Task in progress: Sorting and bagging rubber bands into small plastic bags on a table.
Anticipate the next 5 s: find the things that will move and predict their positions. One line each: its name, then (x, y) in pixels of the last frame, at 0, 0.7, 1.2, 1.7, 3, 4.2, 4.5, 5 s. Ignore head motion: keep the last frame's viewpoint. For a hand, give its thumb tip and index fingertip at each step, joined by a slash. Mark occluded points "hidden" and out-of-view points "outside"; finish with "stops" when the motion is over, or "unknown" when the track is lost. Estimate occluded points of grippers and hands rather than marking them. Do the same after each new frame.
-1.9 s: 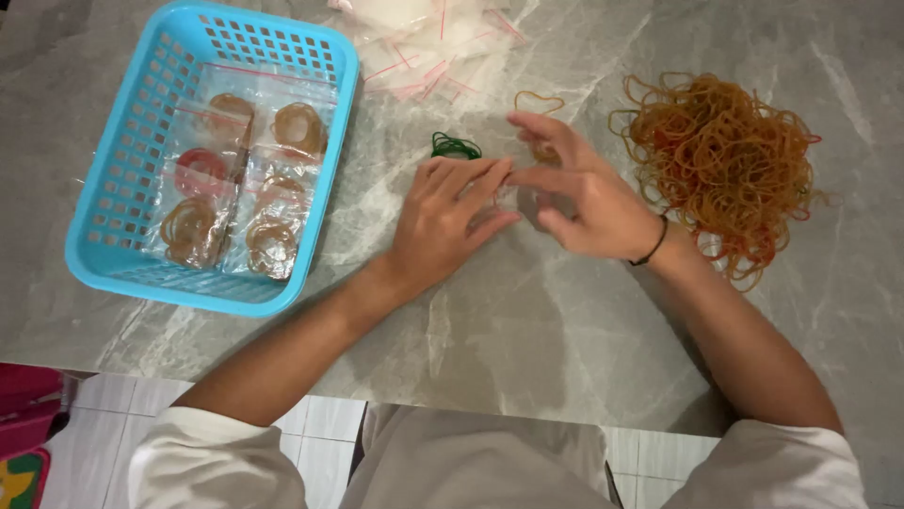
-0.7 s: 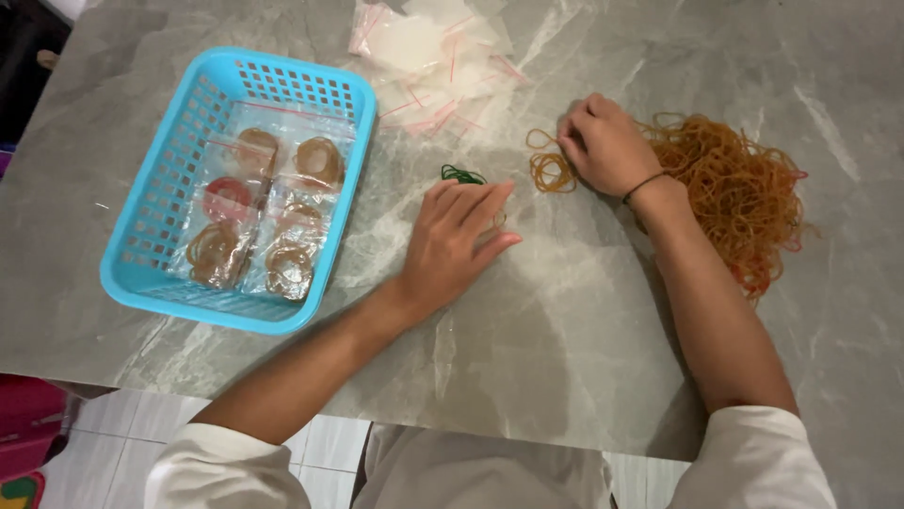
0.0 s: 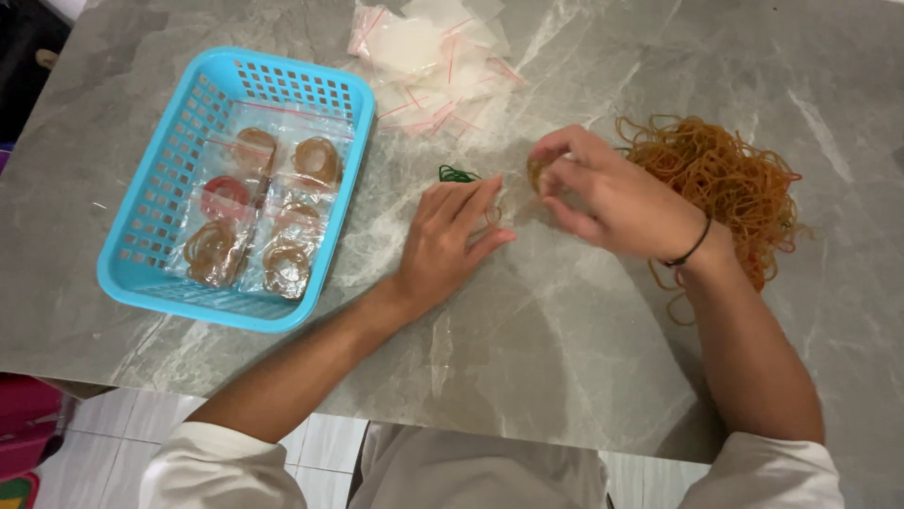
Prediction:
tan rubber band: (523, 170) (500, 215) hidden hidden hidden hidden hidden hidden
tan rubber band: hidden hidden hidden hidden hidden (541, 162) (529, 140) (529, 140)
right hand: (548, 200)/(555, 192) (537, 220)/(549, 212) (502, 218)/(505, 211) (514, 212)/(490, 210) (530, 225)/(499, 214) (581, 153)/(578, 154) (577, 162)/(577, 164) (600, 120)/(602, 123)

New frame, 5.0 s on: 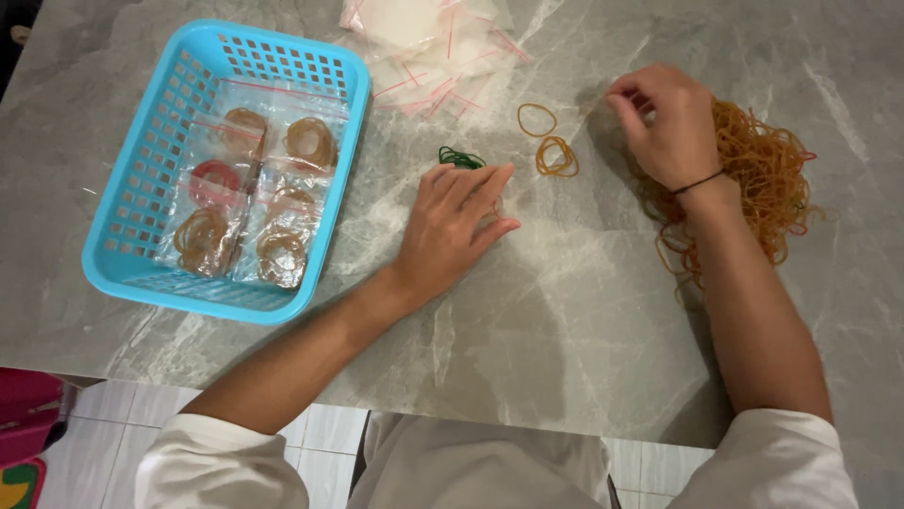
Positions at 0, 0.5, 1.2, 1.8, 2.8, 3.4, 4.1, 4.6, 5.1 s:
tan rubber band: (537, 120) (537, 120) (537, 120) (537, 120) (537, 120) (537, 120) (568, 123) (565, 119) hidden
tan rubber band: hidden (561, 141) (562, 139) (534, 190) hidden hidden hidden hidden hidden
right hand: (610, 96)/(612, 100) (612, 151)/(605, 151) (586, 143)/(596, 134) (562, 179)/(565, 172) (538, 199)/(495, 184) (579, 118)/(566, 120) (590, 122)/(595, 127) (583, 134)/(590, 126) (585, 130)/(598, 127)

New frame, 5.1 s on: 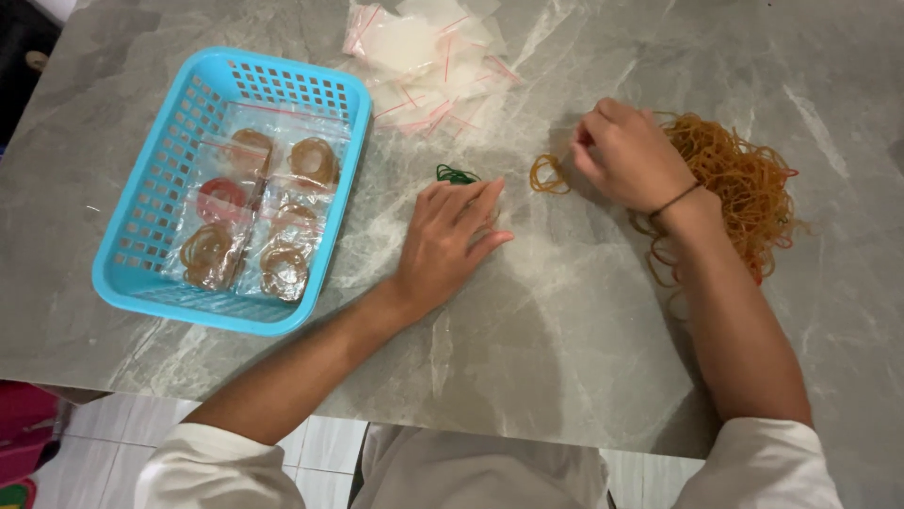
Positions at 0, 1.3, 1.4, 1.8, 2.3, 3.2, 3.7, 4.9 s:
right hand: (576, 149)/(589, 147) (507, 202)/(518, 199) (502, 209)/(508, 205) (505, 204)/(499, 204) (521, 220)/(492, 211) (572, 170)/(576, 168) (579, 155)/(584, 154) (580, 167)/(599, 163)

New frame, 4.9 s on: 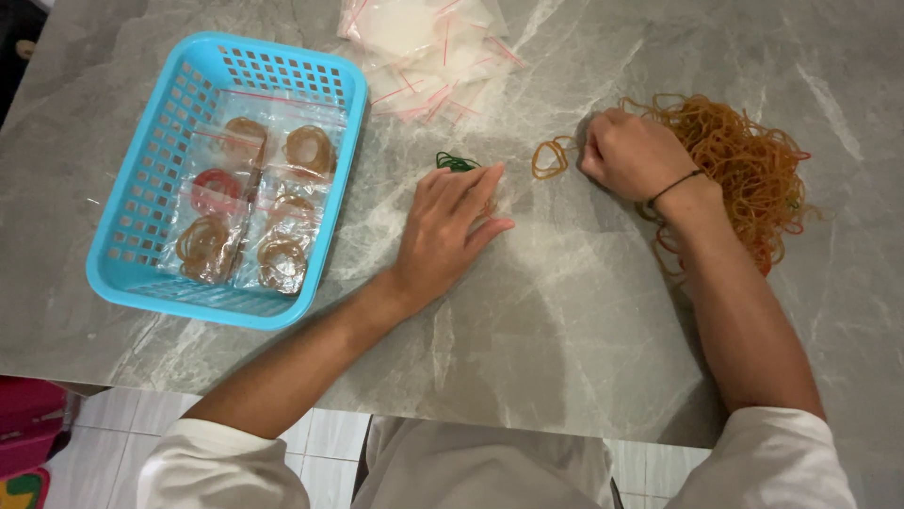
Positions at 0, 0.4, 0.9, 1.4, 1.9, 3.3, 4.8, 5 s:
tan rubber band: (564, 147) (557, 164) (498, 204) (494, 202) hidden hidden hidden hidden
tan rubber band: (549, 157) (549, 157) (549, 157) (549, 157) (549, 157) (549, 157) (560, 142) (558, 143)
right hand: (585, 153)/(603, 148) (569, 170)/(588, 163) (514, 206)/(532, 201) (509, 195)/(496, 198) (520, 210)/(495, 199) (534, 209)/(486, 201) (589, 122)/(582, 120) (579, 154)/(569, 131)

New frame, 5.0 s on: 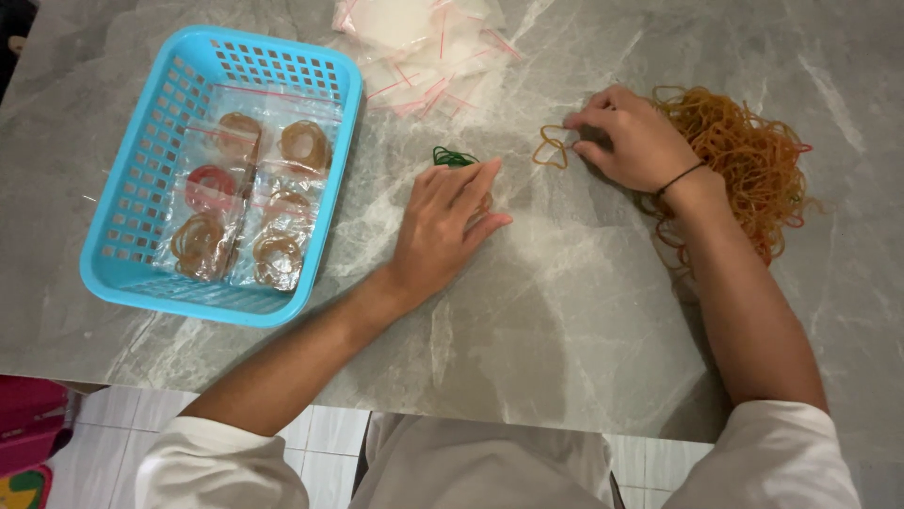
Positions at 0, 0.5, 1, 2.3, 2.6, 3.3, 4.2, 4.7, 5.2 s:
tan rubber band: (555, 136) (557, 122) (509, 202) hidden hidden hidden hidden hidden hidden
right hand: (577, 147)/(566, 124) (582, 126)/(595, 125) (526, 196)/(542, 190) (550, 187)/(504, 176) (570, 166)/(561, 142) (559, 154)/(558, 148) (563, 145)/(561, 139) (585, 155)/(565, 144) (564, 165)/(564, 145)

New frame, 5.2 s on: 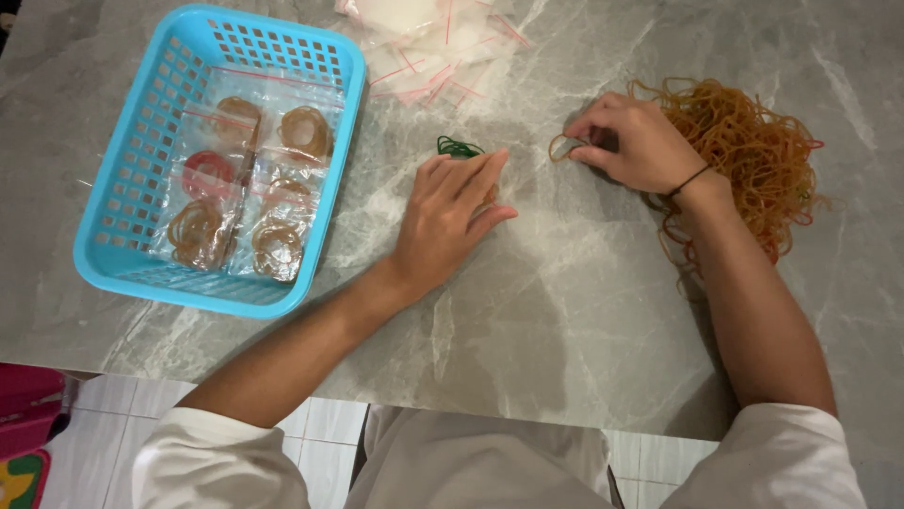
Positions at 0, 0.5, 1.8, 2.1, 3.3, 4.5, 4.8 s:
small clear zip bag: (487, 195) (487, 196) (491, 198) (487, 195) (495, 201) (507, 193) (504, 193)
left hand: (517, 210)/(504, 153) (517, 210)/(505, 154) (514, 210)/(502, 152) (510, 206)/(498, 149) (518, 212)/(510, 153) (511, 190)/(515, 169) (499, 176)/(508, 161)
right hand: (572, 157)/(572, 136) (568, 146)/(576, 141) (504, 188)/(499, 189) (525, 188)/(489, 198) (527, 222)/(497, 196) (531, 186)/(530, 171) (527, 185)/(522, 178)

